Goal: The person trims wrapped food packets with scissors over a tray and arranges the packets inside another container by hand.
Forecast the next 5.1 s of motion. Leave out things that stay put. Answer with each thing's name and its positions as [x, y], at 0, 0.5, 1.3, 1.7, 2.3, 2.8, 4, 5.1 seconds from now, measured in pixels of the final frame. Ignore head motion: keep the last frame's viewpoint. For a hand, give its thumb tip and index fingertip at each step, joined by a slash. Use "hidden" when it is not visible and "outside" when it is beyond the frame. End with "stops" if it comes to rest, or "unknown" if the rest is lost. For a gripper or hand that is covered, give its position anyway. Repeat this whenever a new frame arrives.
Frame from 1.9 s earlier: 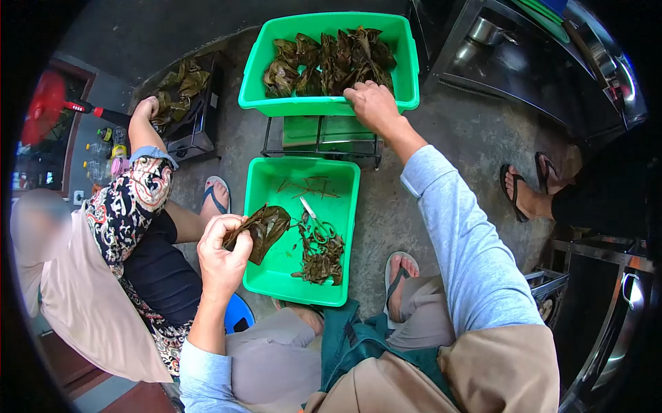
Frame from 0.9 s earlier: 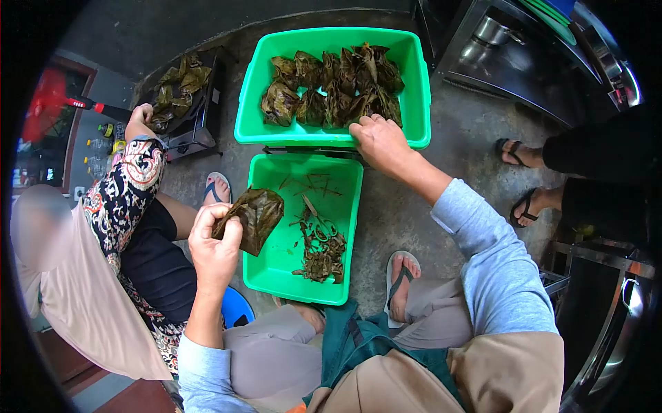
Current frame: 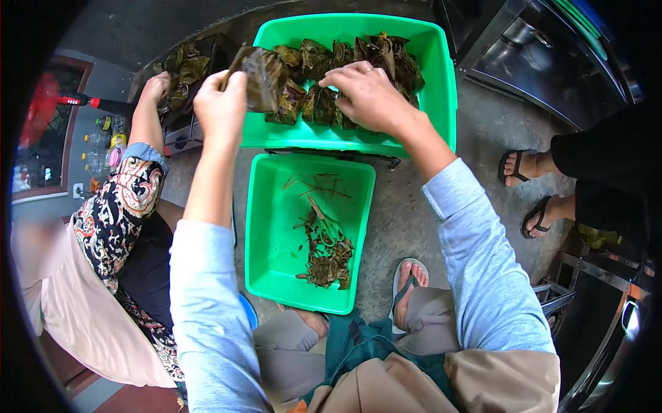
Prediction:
banana-leaf wrapped food packet: [260, 78] [287, 84] [298, 93] [301, 95] stops
left hand: [238, 72]/[236, 71] [277, 75]/[269, 74] [287, 82]/[279, 79] [294, 81]/[285, 77] [295, 87]/[286, 85] [300, 93]/[286, 90] [269, 108]/[251, 99] [287, 110]/[281, 99]
right hand: [341, 99]/[327, 82] [346, 98]/[336, 83] [313, 93]/[320, 95] [317, 92]/[323, 93] [332, 87]/[325, 81] [380, 89]/[377, 77] [342, 137]/[339, 126] [429, 118]/[434, 107]

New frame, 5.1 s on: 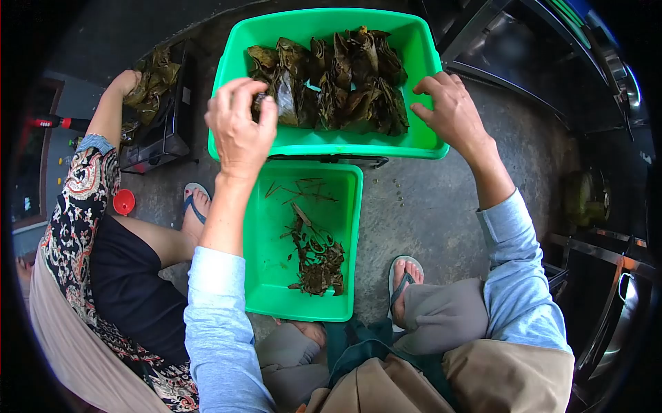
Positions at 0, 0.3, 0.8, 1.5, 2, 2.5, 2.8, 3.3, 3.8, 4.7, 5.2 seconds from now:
left hand: [270, 99]/[263, 87] [328, 127]/[327, 117] [281, 99]/[257, 78] [281, 104]/[258, 84] [290, 103]/[266, 83] [290, 102]/[268, 82] [291, 101]/[269, 82] [288, 95]/[266, 77] [296, 92]/[279, 75] [301, 102]/[283, 83] [243, 179]/[227, 147]
right hand: [419, 102]/[424, 91] [406, 118]/[411, 102] [361, 128]/[354, 128] [360, 130]/[357, 127] [381, 137]/[375, 136] [380, 126]/[373, 124] [379, 134]/[366, 135] [405, 70]/[394, 53] [404, 71]/[400, 59] [403, 84]/[408, 77] [416, 86]/[421, 59]

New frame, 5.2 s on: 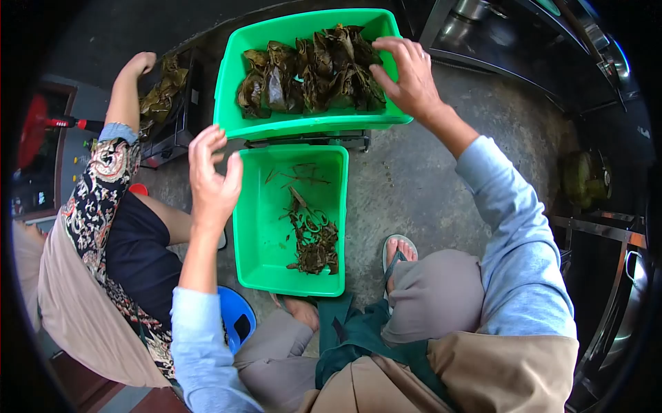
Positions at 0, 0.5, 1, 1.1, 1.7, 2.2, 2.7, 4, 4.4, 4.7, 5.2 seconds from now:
banana-leaf wrapped food packet: [278, 89] [278, 89] [278, 89] [278, 89] [278, 89] [278, 89] [278, 89] [275, 88] [276, 90] [276, 89] [259, 90]
left hand: [233, 156]/[220, 131] [280, 373]/[268, 345] [282, 354]/[270, 329] [281, 354]/[269, 327] [274, 347]/[261, 321] [269, 349]/[256, 322] [276, 355]/[262, 328] [264, 88]/[249, 83] [271, 78]/[256, 77] [270, 75]/[257, 80] [248, 73]/[236, 78]
right hand: [375, 70]/[374, 46] [426, 101]/[429, 69] [392, 75]/[387, 59] [386, 67]/[379, 52] [357, 51]/[367, 38] [356, 33]/[366, 28] [378, 139]/[375, 109] [390, 71]/[387, 58] [386, 75]/[381, 63] [384, 74]/[381, 63] [382, 79]/[380, 68]

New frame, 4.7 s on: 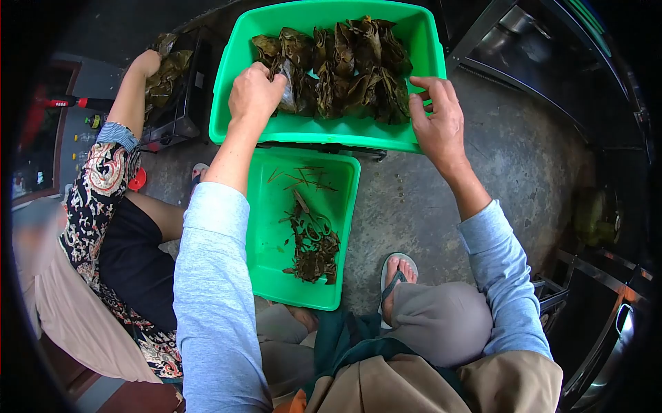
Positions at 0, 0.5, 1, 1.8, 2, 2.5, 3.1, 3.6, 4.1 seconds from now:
banana-leaf wrapped food packet: [288, 87] [265, 91] [212, 273] [216, 307] [215, 309] [217, 306] [217, 302] [221, 296] [223, 294]
left hand: [280, 76]/[265, 79] [253, 75]/[239, 79] [193, 281]/[182, 284] [200, 321]/[192, 322] [200, 323]/[193, 324] [201, 320]/[194, 321] [201, 314]/[193, 316] [208, 309]/[198, 307] [208, 308]/[200, 306]
right hand: [416, 97]/[415, 83] [412, 104]/[412, 90] [357, 89]/[355, 78] [290, 90]/[292, 87] [286, 91]/[285, 89] [293, 83]/[281, 82] [320, 98]/[331, 91] [318, 98]/[324, 96] [316, 94]/[321, 93]

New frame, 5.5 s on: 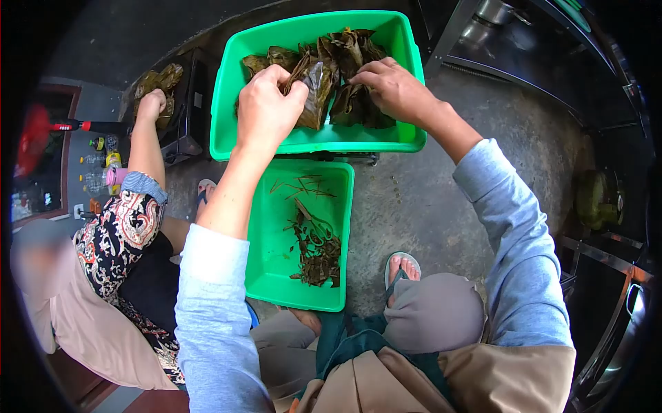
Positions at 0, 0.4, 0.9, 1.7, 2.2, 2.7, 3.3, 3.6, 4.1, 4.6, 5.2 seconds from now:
banana-leaf wrapped food packet: [313, 90] [316, 98] [320, 89] [327, 74] [331, 81] [336, 88] stops
left hand: [297, 84]/[286, 86] [305, 91]/[292, 91] [311, 79]/[299, 79] [317, 64]/[306, 65] [328, 75]/[318, 73] [335, 82]/[327, 80] [338, 96]/[315, 83] [327, 94]/[311, 80] [340, 240]/[339, 214] [294, 394]/[274, 372] [284, 355]/[271, 331]
right hand: [376, 92]/[356, 80] [353, 103]/[339, 97] [354, 102]/[341, 90] [359, 87]/[351, 92] [364, 89]/[354, 92] [363, 88]/[357, 91] [385, 80]/[359, 68] [389, 93]/[391, 82] [390, 184]/[377, 155] [333, 331]/[295, 338] [324, 338]/[312, 325]

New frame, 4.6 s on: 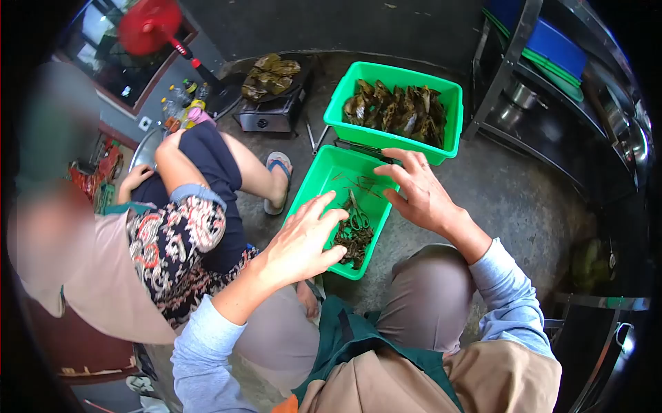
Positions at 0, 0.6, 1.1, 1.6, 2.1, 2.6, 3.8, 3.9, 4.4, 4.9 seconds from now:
left hand: [339, 250]/[341, 214] [323, 253]/[323, 229] [257, 184]/[282, 173] [279, 193]/[294, 187] [285, 190]/[290, 181] [232, 229]/[252, 171] [335, 223]/[329, 188] [323, 220]/[314, 184] [326, 264]/[332, 237] [328, 262]/[334, 236]
right hand: [394, 192]/[382, 170] [362, 246]/[359, 230] [381, 158]/[337, 165] [396, 153]/[360, 161] [372, 232]/[362, 212] [368, 238]/[361, 218] [357, 230]/[346, 207] [351, 221]/[342, 192] [355, 191]/[353, 170] [372, 175]/[372, 165]

